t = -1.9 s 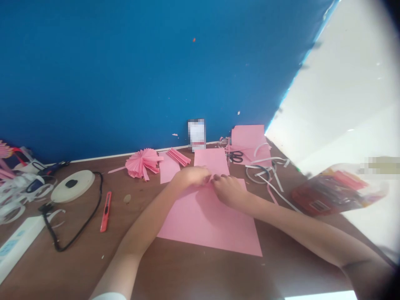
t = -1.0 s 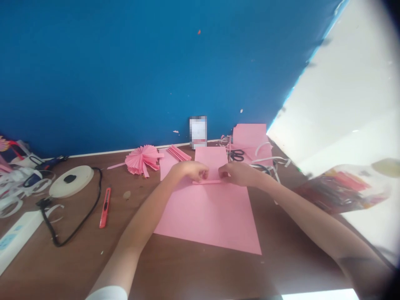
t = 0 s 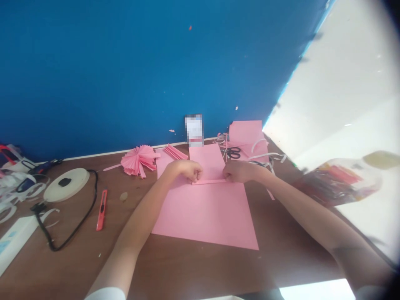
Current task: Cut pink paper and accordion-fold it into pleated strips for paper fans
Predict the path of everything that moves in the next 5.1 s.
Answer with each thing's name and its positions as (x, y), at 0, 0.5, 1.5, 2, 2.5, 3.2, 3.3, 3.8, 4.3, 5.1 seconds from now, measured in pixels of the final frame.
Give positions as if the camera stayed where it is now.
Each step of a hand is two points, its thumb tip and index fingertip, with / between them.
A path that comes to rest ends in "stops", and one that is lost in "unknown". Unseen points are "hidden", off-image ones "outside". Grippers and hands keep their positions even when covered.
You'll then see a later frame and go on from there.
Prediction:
left hand: (194, 182)/(198, 181) (192, 183)/(196, 181) (193, 184)/(195, 182) (194, 185)/(192, 178) (195, 185)/(191, 177) (197, 177)/(190, 175) (199, 172)/(190, 174) (219, 176)/(211, 178) (220, 181)/(212, 180) (212, 184)/(210, 179)
right hand: (232, 178)/(232, 180) (229, 179)/(232, 181) (229, 179)/(232, 181) (228, 181)/(235, 178) (228, 183)/(235, 177) (229, 183)/(237, 175) (229, 183)/(237, 175) (229, 183)/(236, 175) (221, 180)/(234, 176) (225, 181)/(232, 175)

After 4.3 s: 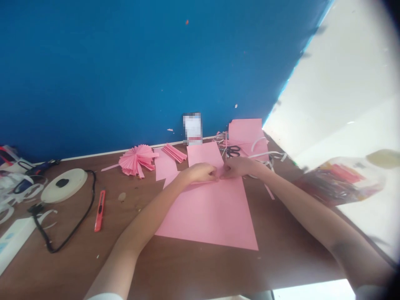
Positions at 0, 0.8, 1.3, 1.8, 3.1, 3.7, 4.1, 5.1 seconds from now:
left hand: (219, 181)/(211, 180) (211, 183)/(210, 179) (209, 183)/(205, 179) (207, 186)/(199, 178) (201, 185)/(199, 178) (194, 186)/(195, 177) (190, 185)/(191, 174) (191, 182)/(196, 179)
right hand: (221, 180)/(233, 175) (224, 180)/(232, 175) (219, 181)/(225, 174) (211, 180)/(217, 173) (206, 181)/(216, 174) (206, 181)/(216, 173) (207, 181)/(215, 173) (207, 182)/(208, 177)

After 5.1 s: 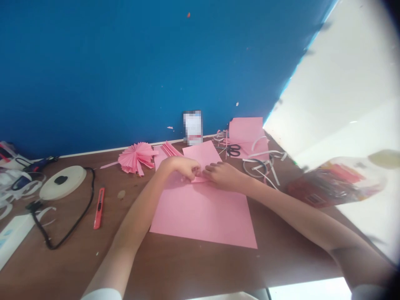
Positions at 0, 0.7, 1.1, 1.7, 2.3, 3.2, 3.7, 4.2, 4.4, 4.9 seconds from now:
small pink paper sheet with folded edge: (202, 159) (204, 144) (222, 139) (214, 131) (201, 162) (210, 170) stops
pleated pink paper strip: (171, 150) (171, 150) (171, 150) (171, 150) (171, 150) (170, 150) (168, 149) (167, 149) (163, 148) (163, 148)
left hand: (191, 180)/(196, 178) (187, 167)/(181, 165) (215, 163)/(210, 156) (194, 134)/(198, 134) (194, 182)/(196, 180) (197, 157)/(191, 158) (189, 154)/(189, 154) (188, 154)/(187, 154) (184, 152)/(184, 150) (188, 154)/(189, 155)
right hand: (207, 181)/(208, 176) (216, 158)/(216, 160) (224, 146)/(222, 146) (231, 142)/(232, 139) (211, 182)/(215, 174) (226, 188)/(222, 189) (226, 187)/(222, 188) stops

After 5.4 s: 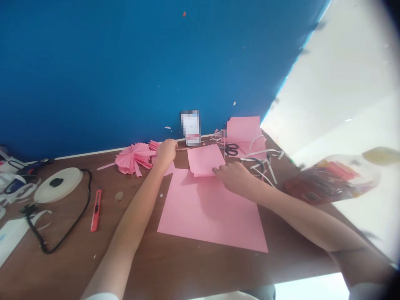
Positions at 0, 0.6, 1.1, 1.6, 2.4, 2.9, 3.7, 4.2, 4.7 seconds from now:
left hand: (173, 149)/(177, 150) (188, 153)/(186, 157) (190, 154)/(186, 158) (199, 186)/(203, 184) (188, 178)/(195, 178) (203, 182)/(210, 180) (199, 180)/(202, 176) (197, 180)/(199, 177) (196, 181)/(198, 177)
right hand: (229, 176)/(222, 177) (230, 173)/(220, 172) (229, 174)/(221, 175) (220, 180)/(217, 183) (222, 175)/(221, 178) (222, 174)/(219, 176) (220, 172)/(209, 173) (220, 174)/(205, 175) (222, 175)/(201, 175)

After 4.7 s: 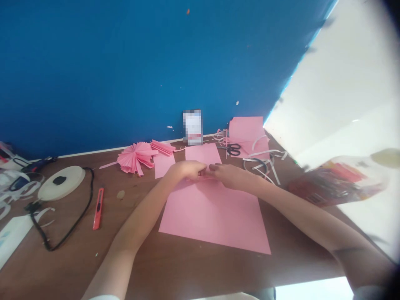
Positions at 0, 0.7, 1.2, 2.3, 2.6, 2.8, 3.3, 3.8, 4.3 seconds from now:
small pink paper sheet with folded edge: (204, 160) (204, 161) (204, 161) (204, 162) (204, 162) (203, 162) (204, 160) (201, 149) (218, 145)
left hand: (198, 181)/(200, 177) (194, 181)/(199, 178) (206, 178)/(197, 178) (192, 180)/(195, 174) (188, 181)/(190, 173) (189, 181)/(189, 172) (193, 176)/(193, 171) (208, 166)/(202, 168) (200, 146)/(202, 151)
right hand: (224, 175)/(203, 175) (221, 184)/(220, 185) (220, 187)/(217, 185) (223, 182)/(222, 186) (221, 177)/(220, 183) (218, 175)/(215, 179) (221, 176)/(216, 180) (216, 161)/(215, 165) (208, 167)/(203, 165)

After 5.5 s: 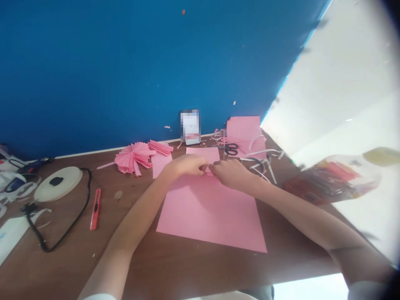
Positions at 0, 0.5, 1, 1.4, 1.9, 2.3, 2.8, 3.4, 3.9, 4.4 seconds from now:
left hand: (203, 174)/(201, 174) (211, 183)/(201, 181) (209, 178)/(203, 180) (208, 181)/(198, 181) (189, 184)/(196, 181) (184, 185)/(188, 181) (183, 186)/(184, 181) (183, 186)/(184, 181) (183, 185)/(183, 180) (198, 180)/(191, 177)
right hand: (219, 171)/(217, 173) (218, 179)/(220, 183) (220, 172)/(219, 174) (218, 173)/(219, 175) (213, 177)/(213, 179) (213, 176)/(214, 178) (213, 176)/(210, 178) (212, 176)/(209, 178) (214, 181)/(203, 180) (214, 182)/(202, 180)

